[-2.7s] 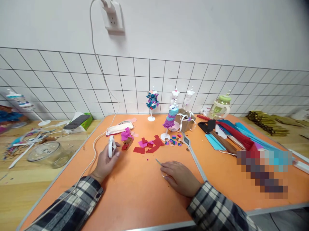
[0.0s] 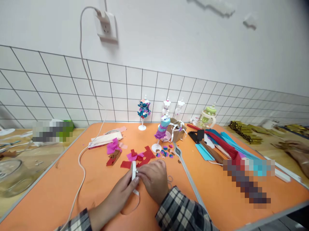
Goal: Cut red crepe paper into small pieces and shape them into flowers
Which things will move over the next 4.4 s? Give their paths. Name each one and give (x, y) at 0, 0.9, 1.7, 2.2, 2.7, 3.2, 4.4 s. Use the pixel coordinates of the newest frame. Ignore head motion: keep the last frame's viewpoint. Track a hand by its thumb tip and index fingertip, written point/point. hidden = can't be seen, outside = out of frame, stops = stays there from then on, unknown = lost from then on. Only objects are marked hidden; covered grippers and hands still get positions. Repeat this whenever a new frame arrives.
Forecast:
white tape roll: (134, 171) (131, 173) (130, 173) (132, 170) (127, 167) (128, 167) (131, 181)
left hand: (139, 177)/(142, 175) (127, 173)/(131, 175) (130, 174)/(128, 181) (131, 176)/(131, 179) (129, 175)/(133, 171) (126, 173)/(132, 168) (137, 180)/(136, 187)
right hand: (139, 172)/(138, 173) (143, 171)/(142, 176) (137, 177)/(137, 164) (140, 172)/(137, 167) (139, 174)/(137, 175) (144, 171)/(142, 165) (142, 177)/(138, 180)

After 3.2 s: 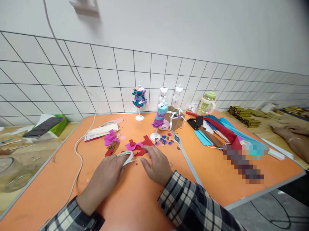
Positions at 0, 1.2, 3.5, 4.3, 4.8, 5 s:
white tape roll: (126, 157) (128, 170) (92, 154) (86, 160) stops
small metal scissors: (168, 165) (168, 165) (166, 164) (170, 159) stops
red crepe paper rectangle: (125, 154) (125, 154) (125, 154) (130, 161) (130, 170) (128, 173)
jagged red crepe paper strip: (145, 145) (145, 145) (145, 145) (145, 145) (140, 163) (139, 161)
left hand: (124, 162)/(130, 157) (135, 169)/(135, 174) (99, 154)/(100, 154) (126, 172)/(129, 170) (127, 176)/(127, 181) (127, 180)/(127, 178)
right hand: (142, 159)/(139, 154) (140, 166)/(136, 169) (168, 168)/(167, 161) (138, 163)/(133, 162) (136, 144)/(136, 144) (137, 144)/(136, 144)

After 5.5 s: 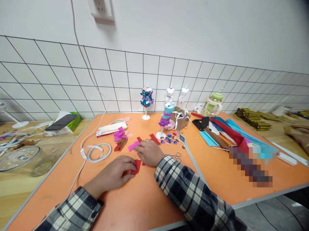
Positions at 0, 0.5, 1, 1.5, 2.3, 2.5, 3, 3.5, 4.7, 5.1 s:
red crepe paper rectangle: (136, 167) (135, 164) (140, 165) (146, 173) (147, 175) (146, 175) (147, 174) (147, 173) (148, 174) (149, 174)
pink crepe paper rectangle: (137, 144) (138, 144) (140, 144) (140, 158) (142, 167) (143, 167) (143, 164) (144, 164) (135, 154) (135, 154)
pink crepe paper rectangle: (132, 148) (133, 147) (137, 148) stops
jagged red crepe paper strip: (148, 151) (149, 147) (149, 144) (152, 143) stops
left hand: (133, 173)/(136, 175) (133, 169)/(135, 171) (138, 171)/(139, 174) (144, 182)/(147, 186) (145, 184)/(146, 187) (144, 183)/(146, 185) (145, 181)/(147, 183) (138, 166)/(143, 163) (139, 170)/(145, 167) (148, 179)/(144, 177)
right hand: (139, 154)/(137, 151) (151, 139)/(148, 137) (145, 142)/(145, 141) (146, 163)/(145, 165) (149, 170)/(148, 167) (150, 168)/(151, 169) (184, 117)/(183, 116) (173, 139)/(169, 139) (189, 145)/(186, 145) (188, 141)/(187, 136)

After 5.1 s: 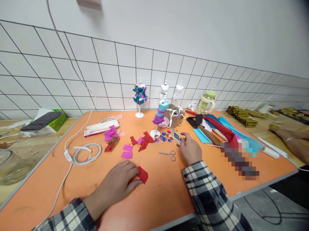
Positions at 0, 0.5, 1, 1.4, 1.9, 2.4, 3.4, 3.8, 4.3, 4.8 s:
right hand: (182, 139)/(181, 134) (174, 140)/(172, 134) (144, 180)/(145, 178) (142, 180)/(143, 180) (143, 178)/(145, 179) (144, 177)/(145, 176) stops

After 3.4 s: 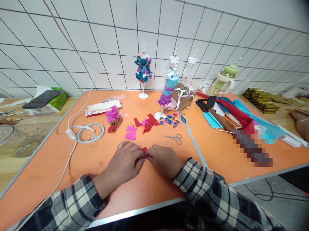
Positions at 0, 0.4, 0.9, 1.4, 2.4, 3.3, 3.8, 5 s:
red crepe paper rectangle: (144, 151) (144, 151) (146, 152) (145, 153) (146, 156) (146, 156) (144, 157) (144, 163)
pink crepe paper rectangle: (130, 136) (130, 136) (130, 136) (130, 136) (130, 136) (130, 136) (130, 136) (144, 152)
left hand: (142, 158)/(143, 159) (142, 158)/(142, 160) (143, 157)/(143, 158) (143, 156)/(143, 159) (143, 156)/(143, 158) (143, 156)/(142, 158) (138, 152)/(141, 151) (140, 149)/(143, 147)

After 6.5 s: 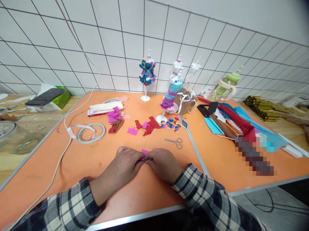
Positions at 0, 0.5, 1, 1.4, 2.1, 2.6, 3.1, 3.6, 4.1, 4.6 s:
left hand: (141, 161)/(144, 162) (142, 160)/(143, 163) (142, 160)/(143, 163) (143, 160)/(142, 162) (142, 160)/(142, 163) (142, 159)/(143, 161) (141, 158)/(140, 162) (142, 159)/(142, 161) (142, 158)/(142, 161) (146, 162)/(147, 153)

